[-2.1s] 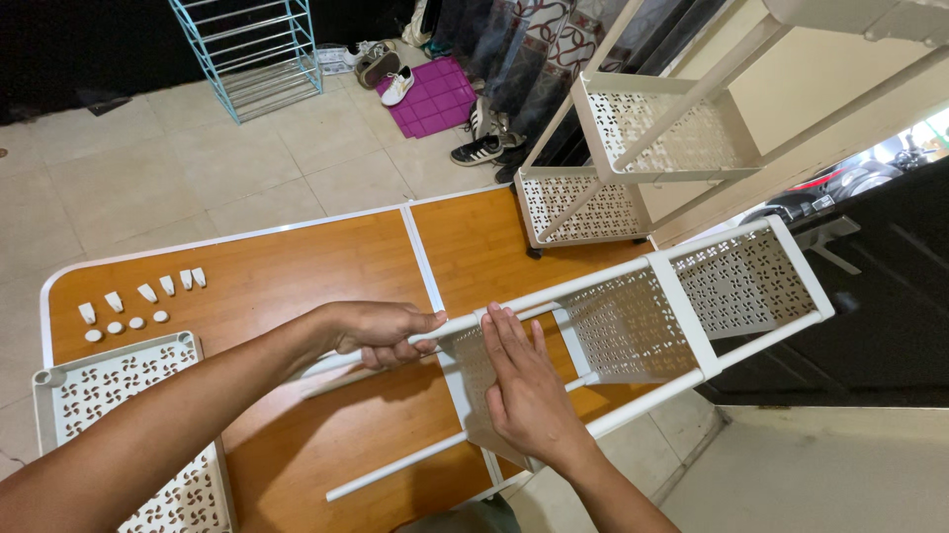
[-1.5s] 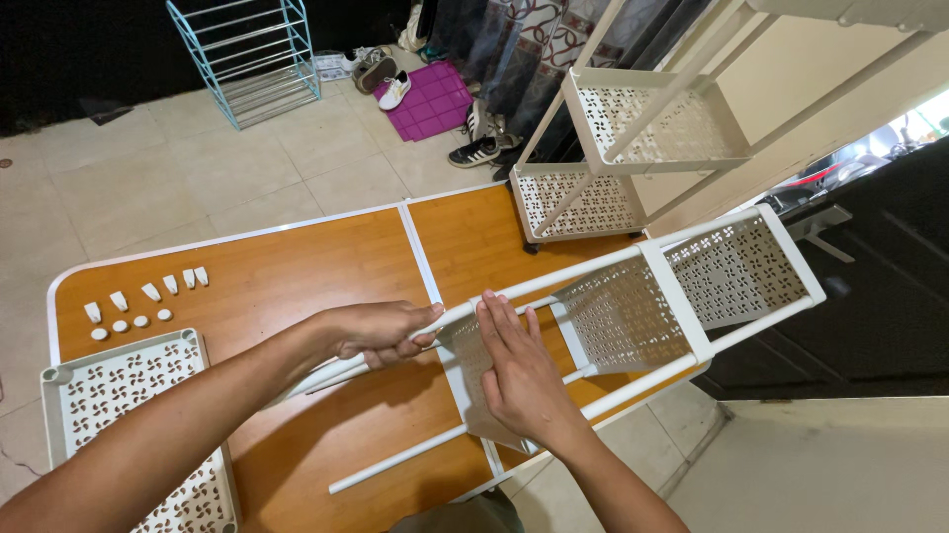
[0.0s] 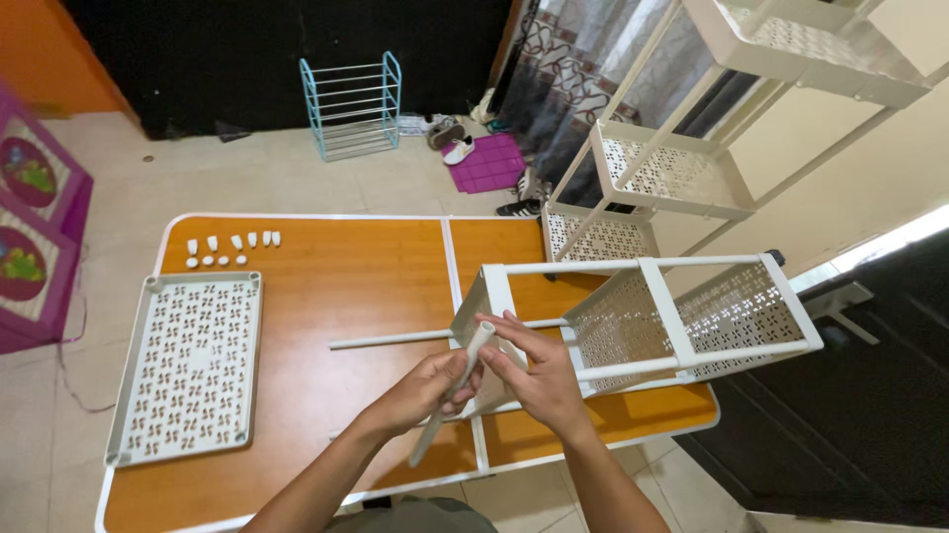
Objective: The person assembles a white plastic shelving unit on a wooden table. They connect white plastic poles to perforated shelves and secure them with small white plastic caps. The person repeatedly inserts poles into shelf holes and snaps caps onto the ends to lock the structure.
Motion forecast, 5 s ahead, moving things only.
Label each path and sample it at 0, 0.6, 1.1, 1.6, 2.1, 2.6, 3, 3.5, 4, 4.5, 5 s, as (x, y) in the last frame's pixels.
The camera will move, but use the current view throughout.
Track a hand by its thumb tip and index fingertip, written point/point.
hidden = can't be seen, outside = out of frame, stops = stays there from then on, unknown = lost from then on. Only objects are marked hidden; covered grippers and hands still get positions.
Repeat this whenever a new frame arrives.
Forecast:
white plastic pole: (452, 392) (521, 461) (482, 494) (344, 511) (243, 458) (215, 419) (193, 401) (221, 393) (246, 367) (246, 354) (237, 361)
left hand: (459, 352)/(472, 387) (527, 477)/(536, 453) (485, 513)/(495, 495) (344, 529)/(335, 491) (196, 444)/(225, 413) (161, 398)/(192, 389) (143, 385)/(168, 380) (212, 388)/(216, 376) (239, 387)/(234, 372) (243, 382)/(233, 367) (253, 365)/(251, 347)
right hand: (483, 354)/(480, 323) (552, 511)/(545, 485) outside (346, 528)/(341, 506) (223, 426)/(181, 425) (172, 395)/(147, 386) (153, 386)/(129, 376) (219, 355)/(185, 356) (252, 359)/(227, 354) (236, 359)/(224, 349) (251, 353)/(242, 338)

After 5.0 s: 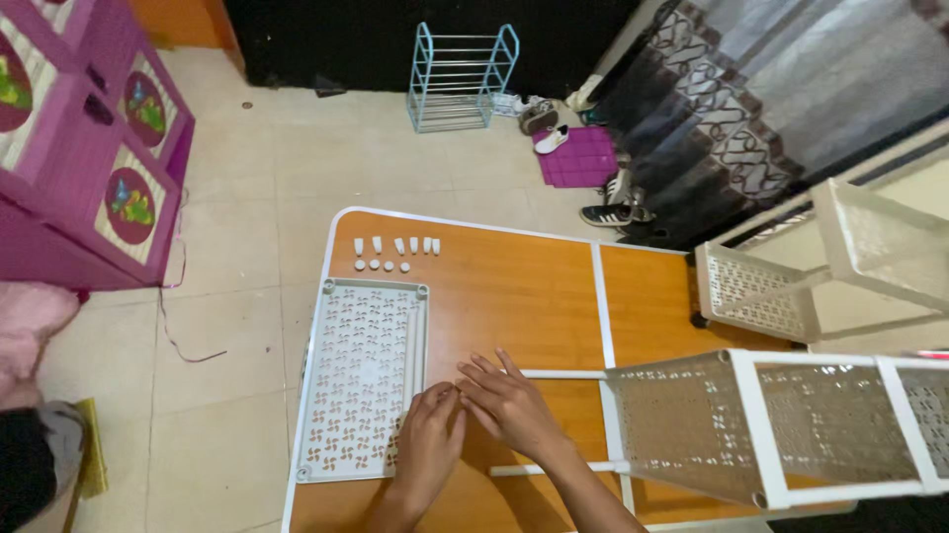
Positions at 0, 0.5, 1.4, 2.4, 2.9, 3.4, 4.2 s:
white plastic shelving unit: (786, 429) (786, 429) (800, 407) (832, 433) (857, 470) (835, 449) (805, 428)
white plastic pole: (558, 375) (558, 375) (589, 391) (624, 452) (647, 495) (655, 493) hidden
white plastic pole: (552, 468) (552, 468) (603, 490) outside hidden hidden hidden
left hand: (460, 411)/(456, 388) (632, 461)/(638, 430) (830, 526)/(851, 494) (806, 521)/(851, 497) (828, 475)/(872, 452) (783, 393)/(800, 374) (714, 342)/(713, 329)
right hand: (468, 403)/(461, 384) (664, 458)/(664, 432) (852, 524)/(880, 484) (900, 510)/(894, 484) (899, 469)/(901, 443) (838, 394)/(831, 365) (756, 358)/(754, 323)

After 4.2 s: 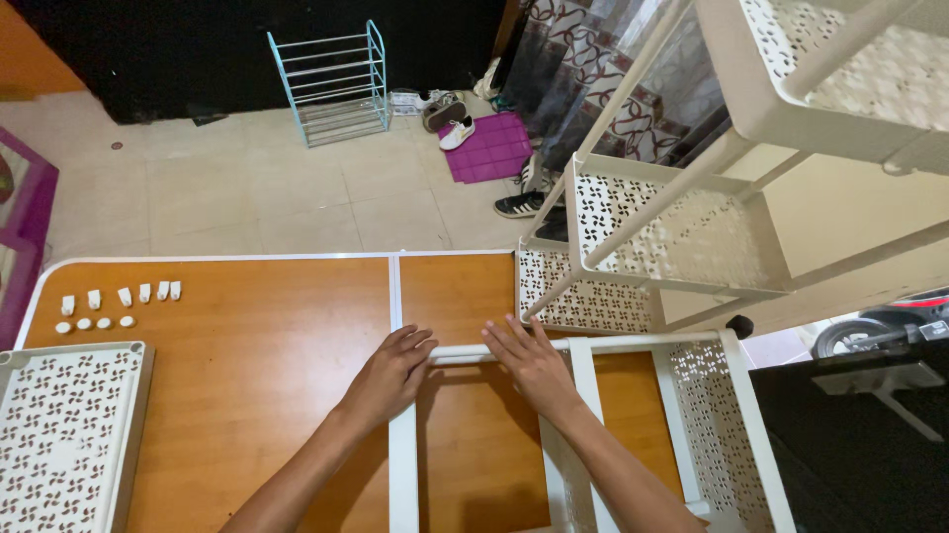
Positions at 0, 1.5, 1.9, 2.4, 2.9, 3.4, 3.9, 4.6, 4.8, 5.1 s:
white plastic shelving unit: (578, 437) (593, 484) (588, 462) (589, 471) (600, 484) (618, 524) outside (600, 477) (594, 456) (591, 433)
white plastic pole: hidden outside outside outside outside outside outside (207, 456) (216, 417) (219, 398)
left hand: (427, 361)/(433, 345) outside outside outside outside outside outside (398, 470)/(412, 417) (395, 432)/(406, 384) (393, 414)/(403, 366)
right hand: (505, 366)/(486, 330) outside outside outside outside outside outside (522, 432)/(484, 400) (522, 399)/(478, 373) (514, 382)/(473, 354)

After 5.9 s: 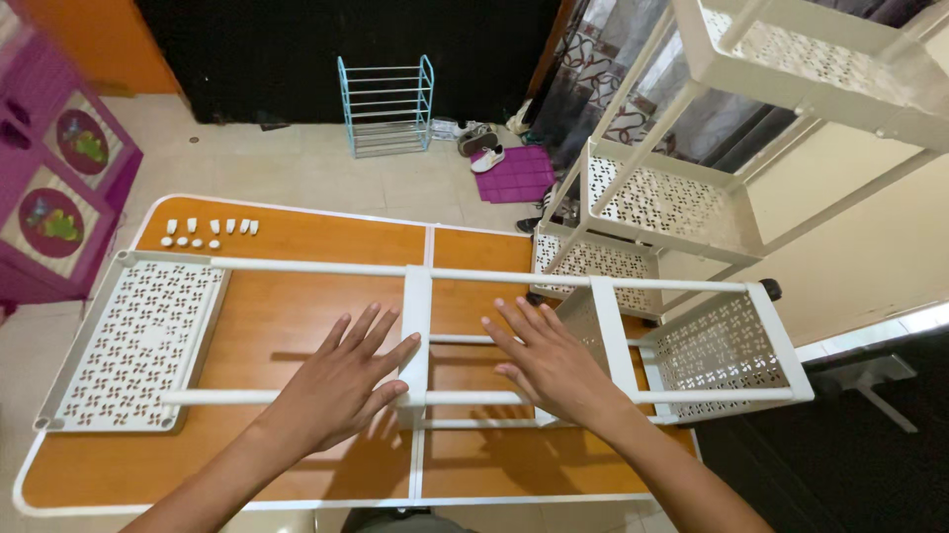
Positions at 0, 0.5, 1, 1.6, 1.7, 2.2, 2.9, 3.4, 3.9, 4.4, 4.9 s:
white plastic shelving unit: (593, 351) (593, 351) (593, 351) (581, 355) stops
white plastic pole: (267, 397) (267, 397) (267, 397) (276, 411) (280, 411) (271, 409) (274, 414) (270, 424) (267, 419) (270, 472) (219, 484)
left hand: (402, 386)/(412, 337) (348, 441)/(367, 390) (329, 430)/(377, 403) (357, 417)/(387, 408) (360, 408)/(369, 421) (372, 396)/(341, 419) (376, 397)/(349, 425) (369, 402)/(344, 430) (368, 396)/(337, 424) (344, 408)/(323, 442) (248, 393)/(246, 435)
right hand: (500, 370)/(488, 319) (417, 438)/(415, 370) (372, 429)/(394, 361) (381, 421)/(390, 354) (380, 421)/(393, 354) (379, 420)/(391, 352) (381, 413)/(390, 352) (377, 417)/(387, 356) (377, 418)/(386, 357) (376, 411)/(381, 357) (288, 437)/(290, 391)

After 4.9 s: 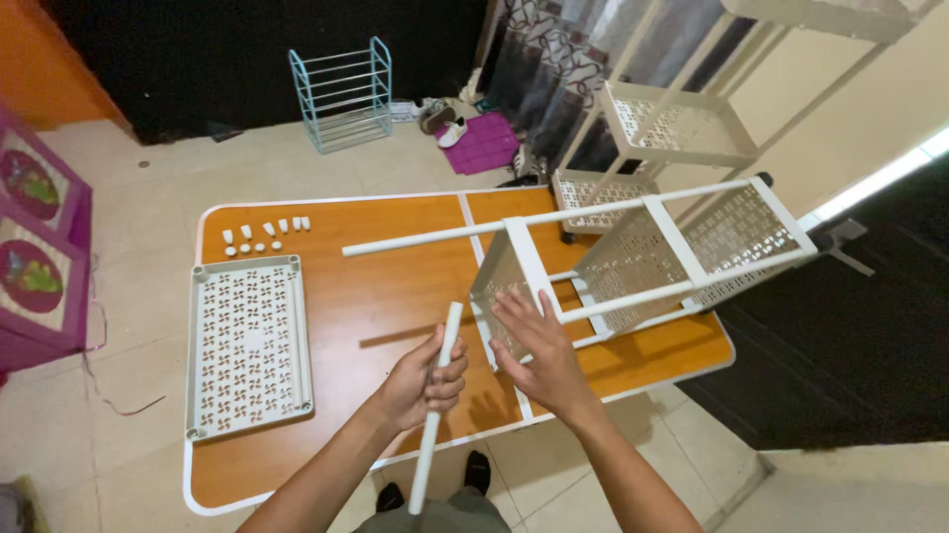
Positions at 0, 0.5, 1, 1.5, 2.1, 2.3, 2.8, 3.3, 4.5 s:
white plastic pole: (436, 403) (428, 363) (437, 382) (384, 423) (405, 403) (376, 406) (310, 423) (273, 362) (307, 346)
left hand: (437, 326)/(451, 357) (434, 372)/(441, 349) (438, 387)/(421, 368) (400, 423)/(383, 408) (363, 401)/(364, 378) (343, 412)/(312, 394) (307, 437)/(289, 407) (266, 403)/(262, 381) (305, 370)/(297, 362)
right hand: (495, 346)/(494, 307) (435, 378)/(425, 348) (458, 394)/(446, 369) (460, 436)/(437, 402) (448, 441)/(439, 412) (397, 447)/(389, 419) (283, 452)/(267, 437) (257, 361)/(249, 311) (297, 349)/(289, 333)

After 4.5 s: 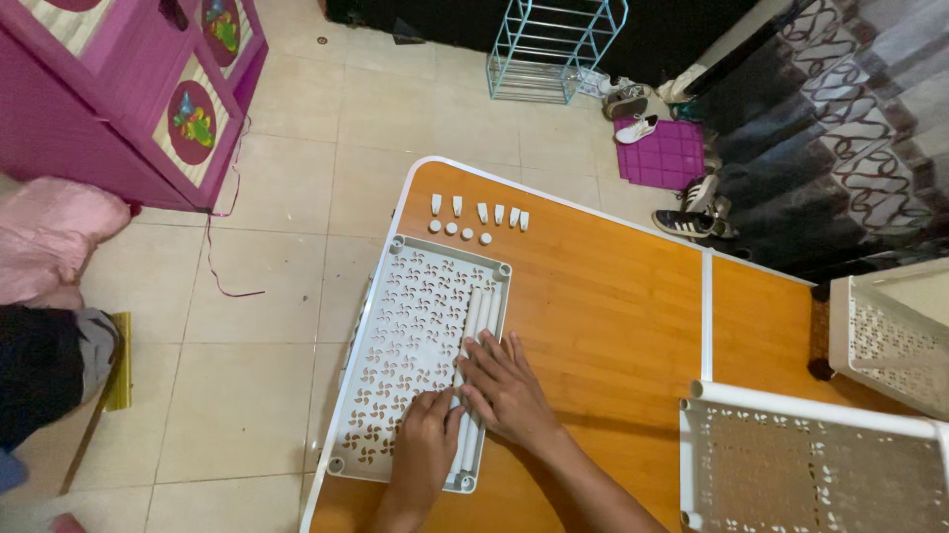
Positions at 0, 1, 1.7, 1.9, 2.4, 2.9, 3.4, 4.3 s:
white plastic shelving unit: (816, 466) (816, 466) (816, 466) (816, 466) (816, 466) (901, 495) (905, 504) (899, 496)
white plastic pole: (463, 370) (441, 348) stops
white plastic pole: (808, 410) (808, 410) (808, 410) (808, 410) (808, 410) (786, 391) (813, 396) (779, 380)
left hand: (459, 409)/(451, 391) outside/(626, 495) outside/(904, 509) (849, 518)/(908, 475) (771, 447)/(858, 405) (766, 419)/(840, 392) (862, 410)/(803, 406) (844, 391)/(778, 406)
right hand: (466, 387)/(461, 359) outside/(659, 505) outside outside (889, 513)/(914, 431) (885, 504)/(910, 432) stops

